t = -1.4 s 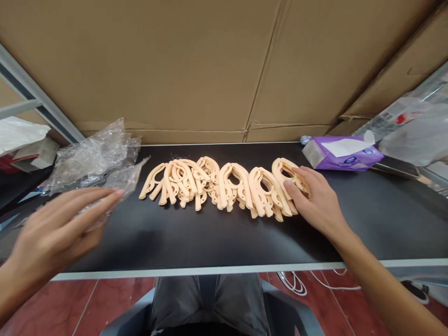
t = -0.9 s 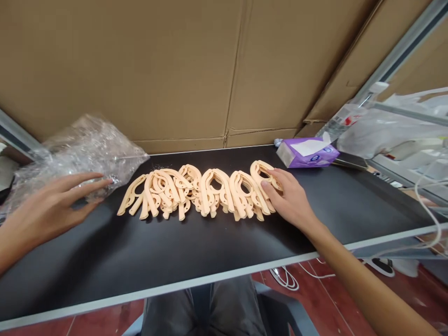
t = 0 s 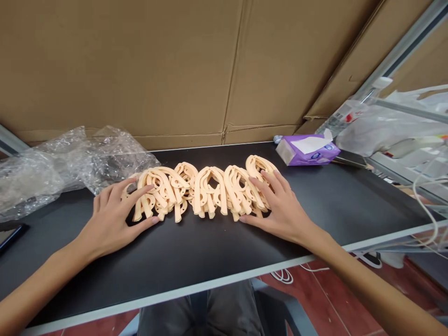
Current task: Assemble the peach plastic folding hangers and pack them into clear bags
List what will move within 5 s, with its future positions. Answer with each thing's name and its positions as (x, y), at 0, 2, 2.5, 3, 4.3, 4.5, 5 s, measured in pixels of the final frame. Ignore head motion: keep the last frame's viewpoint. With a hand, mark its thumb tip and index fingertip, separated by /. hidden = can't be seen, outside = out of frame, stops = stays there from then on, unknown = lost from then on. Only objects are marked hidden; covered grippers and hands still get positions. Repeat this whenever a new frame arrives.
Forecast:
clear plastic bag: (118, 161) (134, 231) (128, 254) (139, 243) (126, 259) (117, 265) (112, 265)
peach folding hanger: (134, 191) (121, 189) (121, 189) (121, 189) (117, 189) (108, 191) (87, 207)
left hand: (153, 216)/(152, 188) (37, 275)/(74, 261) unknown
right hand: (242, 217)/(248, 179) (166, 234)/(170, 240) (159, 245)/(168, 254) (164, 258)/(161, 262) (119, 189)/(132, 190) (111, 198)/(123, 200) (72, 208)/(104, 192)

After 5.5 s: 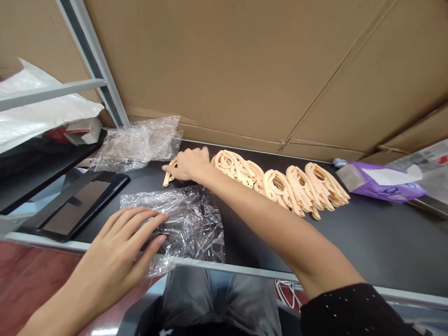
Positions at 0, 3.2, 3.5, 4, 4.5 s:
clear plastic bag: (181, 225) (205, 226) (216, 231) (215, 243) (215, 235)
peach folding hanger: (174, 171) (392, 226) stops
peach folding hanger: hidden (356, 163) (290, 244) (224, 227) (200, 210)
left hand: (161, 241)/(168, 218) (181, 237)/(191, 217) (189, 238)/(199, 219) (192, 239)/(206, 223) (194, 236)/(209, 219)
right hand: (167, 167)/(180, 165) (346, 169)/(367, 148) (309, 273)/(283, 223) (243, 244)/(242, 234) (244, 224)/(230, 226)

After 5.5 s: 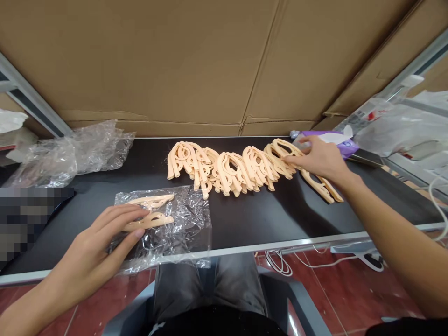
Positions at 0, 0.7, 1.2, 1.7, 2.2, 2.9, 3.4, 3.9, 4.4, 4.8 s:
clear plastic bag: (168, 229) (165, 228) (175, 224) (177, 224) (176, 222) (158, 231) (167, 228) (168, 226) stops
peach folding hanger: (148, 211) (145, 214) (153, 211) (154, 209) (155, 207) (139, 212) (153, 203) stops
peach folding hanger: (288, 152) (163, 209) (160, 214) (162, 211) (162, 210) (148, 215) (156, 211) stops
peach folding hanger: hidden (281, 158) (281, 158) (280, 155) (283, 155) (180, 206) (162, 202) stops
left hand: (137, 232)/(150, 218) (144, 227)/(153, 210) (144, 224)/(157, 211) (142, 226)/(155, 210) (142, 226)/(157, 209) (136, 220)/(149, 206) (145, 219)/(155, 207) (143, 220)/(153, 206) stops
right hand: (285, 158)/(298, 143) (179, 223)/(177, 199) (282, 163)/(291, 153) (285, 163)/(285, 158) (281, 161)/(288, 154) (196, 227)/(189, 204) (292, 154)/(293, 148) (290, 163)/(288, 161) (278, 153)/(288, 152) (274, 158)/(286, 151)

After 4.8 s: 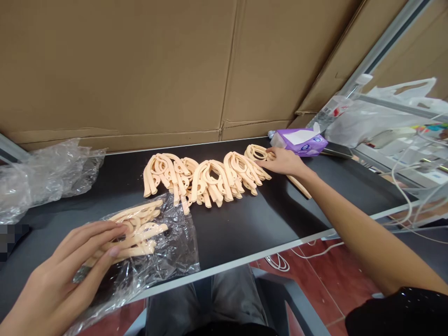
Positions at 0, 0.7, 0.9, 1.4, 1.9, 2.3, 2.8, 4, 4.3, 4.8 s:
clear plastic bag: (146, 252) (144, 253) (143, 251) (141, 256) (140, 254) (139, 256) (145, 253) (143, 253) (132, 261) (143, 255)
peach folding hanger: (133, 237) (128, 243) (127, 244) hidden hidden hidden hidden hidden hidden hidden
peach folding hanger: (140, 226) (138, 231) (137, 231) (133, 235) (138, 232) (138, 235) (142, 233) (138, 237) hidden hidden
peach folding hanger: (260, 155) (255, 161) (201, 223) (111, 270) (118, 270) (114, 289) (120, 288) (117, 290) (110, 291) (113, 289)
peach folding hanger: hidden (245, 165) (245, 165) (245, 165) (245, 165) (247, 164) (248, 163) (192, 226) (163, 257) (139, 260)
left hand: (110, 255)/(125, 235) (110, 252)/(123, 235) (109, 250)/(122, 233) (108, 255)/(122, 239) (112, 252)/(125, 234) (118, 256)/(133, 242) (116, 268)/(138, 241) (113, 264)/(125, 258) (109, 260)/(119, 253) (115, 275)/(126, 244)
right hand: (254, 161)/(265, 152) (272, 167)/(277, 151) (247, 223)/(235, 199) (196, 207)/(190, 208) (266, 163)/(271, 159) (266, 165)/(269, 161) (261, 165)/(268, 162) unknown

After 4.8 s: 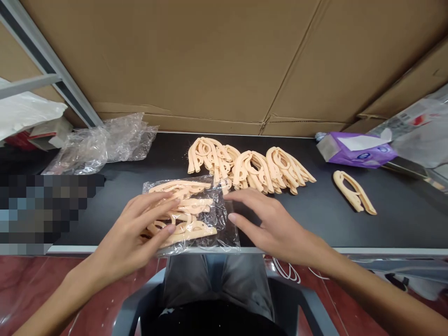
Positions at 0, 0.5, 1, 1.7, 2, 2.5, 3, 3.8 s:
clear plastic bag: (190, 217) (186, 216) (182, 217) (157, 219) (153, 218) (151, 225) (150, 220) (202, 216)
left hand: (170, 225)/(178, 204) (174, 232)/(184, 202) (187, 249)/(198, 224) (151, 281)/(163, 260) (133, 257)/(148, 255) (113, 281)/(125, 278) (121, 263)/(123, 252) (168, 228)/(188, 218)
right hand: (229, 218)/(218, 203) (213, 225)/(205, 205) (250, 217)/(233, 205) (201, 219)/(203, 227) (196, 221)/(199, 231) (211, 246)/(207, 246) (199, 221)/(204, 233) (248, 217)/(236, 221)

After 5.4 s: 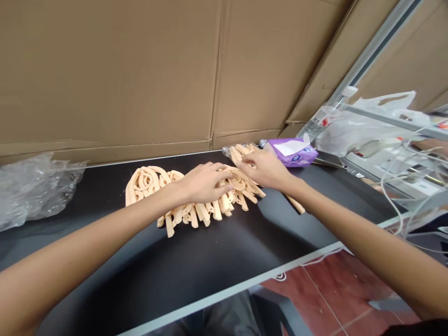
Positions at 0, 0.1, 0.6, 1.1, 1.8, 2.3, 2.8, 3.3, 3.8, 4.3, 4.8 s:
peach folding hanger: hidden hidden (241, 196) (240, 195) (245, 202) (249, 201) (251, 208) stops
crumpled clear plastic bag: hidden hidden hidden (9, 202) (9, 202) (20, 198) (55, 230) (143, 289) (30, 307) (35, 291) (39, 304)
left hand: (232, 187)/(233, 181) (230, 188)/(231, 182) (228, 191)/(226, 180) outside outside (5, 231)/outside (22, 318)/(50, 281) outside/(116, 328) outside/(64, 328) (45, 319)/(42, 285) (21, 310)/(21, 308)
right hand: (240, 163)/(242, 169) (240, 175)/(241, 177) (243, 198)/(241, 190) (229, 207)/(233, 192) (238, 216)/(242, 199) (246, 224)/(248, 207) (249, 222)/(254, 201) (201, 278)/(190, 265) (191, 303)/(176, 299) outside/(118, 334) outside/(98, 325)

